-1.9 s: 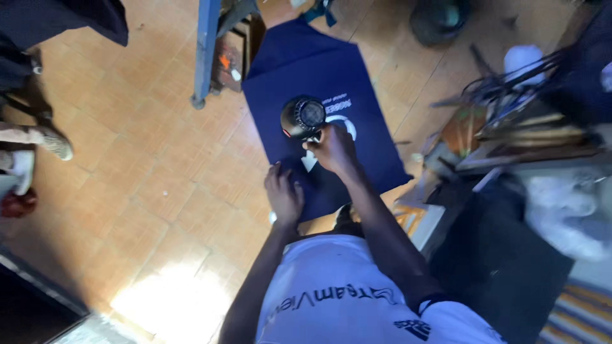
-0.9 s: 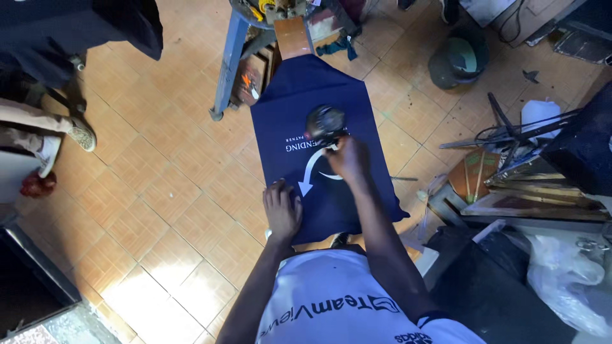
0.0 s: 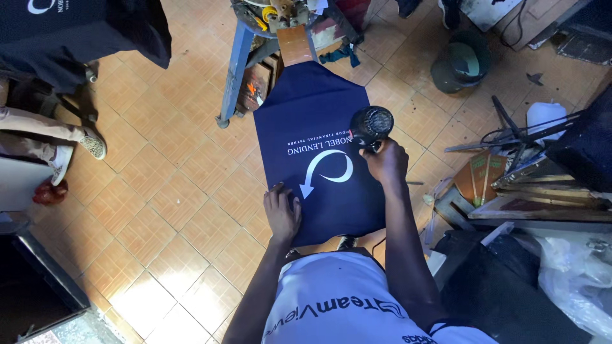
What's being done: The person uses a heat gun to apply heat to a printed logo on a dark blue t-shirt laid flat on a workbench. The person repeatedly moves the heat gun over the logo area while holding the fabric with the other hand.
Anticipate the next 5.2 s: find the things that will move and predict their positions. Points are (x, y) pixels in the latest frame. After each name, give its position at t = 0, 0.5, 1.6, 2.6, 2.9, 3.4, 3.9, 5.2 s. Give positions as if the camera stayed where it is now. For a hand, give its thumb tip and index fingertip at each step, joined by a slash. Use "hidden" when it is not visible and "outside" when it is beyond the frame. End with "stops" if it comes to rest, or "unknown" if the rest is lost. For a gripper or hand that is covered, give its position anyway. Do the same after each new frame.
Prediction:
black hair dryer (heat gun): (371, 126) (296, 142) (295, 140) (298, 149) (330, 148) (352, 171) (353, 147) (351, 159)
left hand: (296, 199)/(291, 192) (299, 200)/(294, 194) (303, 200)/(299, 194) (292, 200)/(283, 187) (287, 200)/(279, 189) (283, 199)/(274, 187) (278, 219)/(270, 207) (334, 215)/(315, 189)
right hand: (364, 150)/(373, 147) (301, 166)/(308, 159) (301, 163)/(310, 159) (305, 172)/(313, 167) (329, 171)/(343, 173) (358, 197)/(363, 188) (353, 171)/(361, 170) (352, 185)/(358, 181)

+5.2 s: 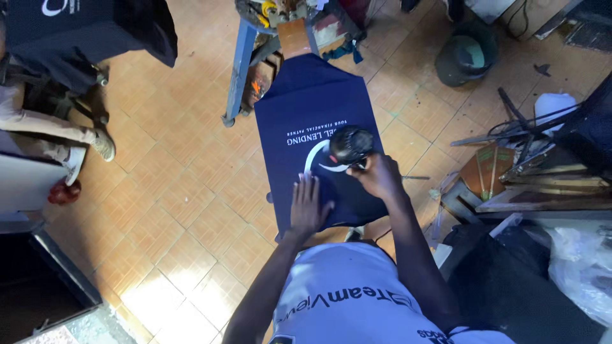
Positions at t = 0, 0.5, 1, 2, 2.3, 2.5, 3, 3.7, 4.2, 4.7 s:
black hair dryer (heat gun): (351, 145) (326, 165) (324, 173) (341, 163) (326, 172) (335, 172) (381, 165) (352, 158) (363, 154) (321, 142)
navy printed t-shirt: (320, 145) (320, 145) (315, 145) (272, 154) (71, 12) stops
navy printed t-shirt: hidden hidden hidden hidden (500, 28) (500, 28) (500, 28) (327, 144) (313, 149) (313, 149)
left hand: (335, 203)/(317, 178) (282, 193)/(268, 179) (280, 199)/(276, 189) (326, 197)/(324, 188) (289, 172)/(300, 174) (296, 174)/(309, 171) (357, 186)/(354, 170) (306, 191)/(294, 172) (285, 191)/(273, 176) (277, 190)/(269, 177)
right hand: (351, 170)/(358, 168) (331, 188)/(339, 182) (332, 194)/(345, 191) (335, 188)/(339, 186) (321, 202)/(324, 200) (325, 202)/(328, 194) (369, 191)/(373, 189) (353, 179)/(368, 188) (363, 176)/(374, 178) (327, 163)/(333, 161)

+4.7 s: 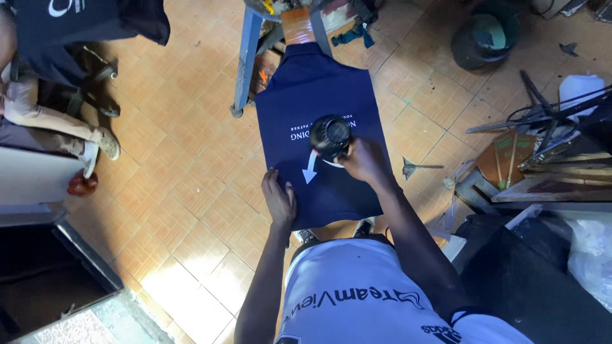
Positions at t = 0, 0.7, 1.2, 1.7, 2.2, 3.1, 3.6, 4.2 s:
black hair dryer (heat gun): (331, 136) (346, 132) (370, 113) (298, 129) (334, 121) (280, 126) (355, 104) (338, 115)
left hand: (287, 184)/(278, 171) (280, 183)/(273, 174) (286, 184)/(281, 177) (284, 185)/(280, 178) (284, 184)/(280, 177) (280, 185)/(274, 173) (277, 172)/(269, 158) (280, 166)/(274, 154)
right hand: (337, 157)/(344, 155) (354, 154)/(360, 149) (367, 139)/(379, 136) (305, 150)/(316, 146) (331, 147)/(344, 148) (285, 147)/(294, 144) (349, 129)/(357, 129) (333, 142)/(343, 142)

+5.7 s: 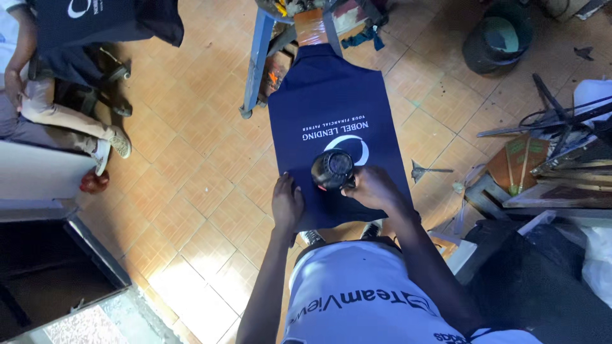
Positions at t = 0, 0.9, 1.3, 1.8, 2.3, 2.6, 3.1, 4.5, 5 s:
black hair dryer (heat gun): (334, 169) (348, 147) (390, 143) (329, 174) (344, 166) (340, 167) (336, 171) (367, 163) (407, 155)
left hand: (298, 189)/(292, 180) (342, 208)/(329, 185) (346, 176)/(322, 147) (302, 195)/(301, 186) (300, 196)/(294, 185) (298, 194)/(293, 183) (297, 191)/(292, 182) (335, 169)/(342, 167) (373, 173)/(371, 166)
right hand: (344, 186)/(351, 182) (352, 169)/(360, 166) (385, 168)/(394, 166) (338, 190)/(345, 188) (348, 182)/(363, 189) (345, 190)/(359, 190) (338, 188)/(360, 193) (348, 196)/(353, 185) (387, 195)/(398, 191)

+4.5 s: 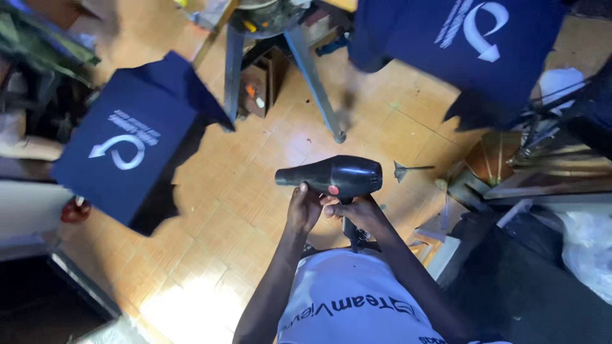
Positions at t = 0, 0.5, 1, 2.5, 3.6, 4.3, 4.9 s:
black hair dryer (heat gun): (337, 176) (375, 164) (373, 133) (358, 141) (296, 175) (343, 126) (284, 137)
navy printed t-shirt: (459, 43) (459, 43) (324, 145) (306, 152) stops
left hand: (305, 184)/(312, 182) (345, 184)/(342, 177) (308, 198)/(301, 187) (279, 202)/(276, 193) (274, 207)/(270, 197) (283, 205)/(276, 197) (281, 205)/(274, 197)
right hand: (320, 210)/(325, 198) (359, 205)/(370, 199) (372, 152)/(385, 159) (360, 166)/(370, 161) (306, 193)/(317, 187) (343, 152)/(354, 146) (290, 159)/(300, 152)

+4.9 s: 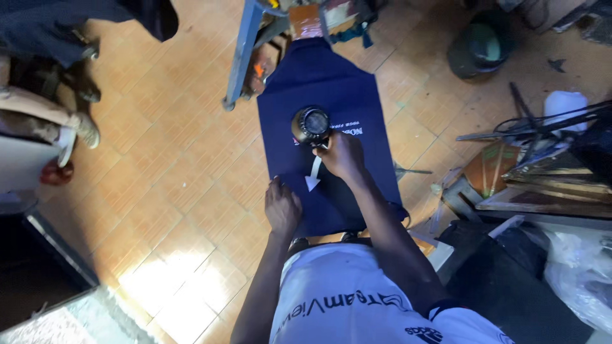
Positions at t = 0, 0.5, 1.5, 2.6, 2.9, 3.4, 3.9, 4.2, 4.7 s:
black hair dryer (heat gun): (312, 126) (375, 119) (383, 125) (382, 149) (357, 146) (332, 171) (381, 155) (371, 152) (323, 161)
left hand: (293, 195)/(287, 186) (293, 195)/(288, 188) (298, 168)/(285, 151) (300, 181)/(286, 167) (302, 187)/(293, 174) (290, 188)/(279, 175) (328, 176)/(306, 158) (350, 217)/(340, 187) (290, 190)/(270, 178)
right hand: (316, 150)/(326, 145) (370, 143)/(380, 140) (376, 149)/(384, 147) (378, 176)/(387, 169) (359, 167)/(365, 164) (339, 193)/(347, 186) (380, 181)/(388, 174) (370, 177)/(381, 173) (333, 185)/(339, 177)

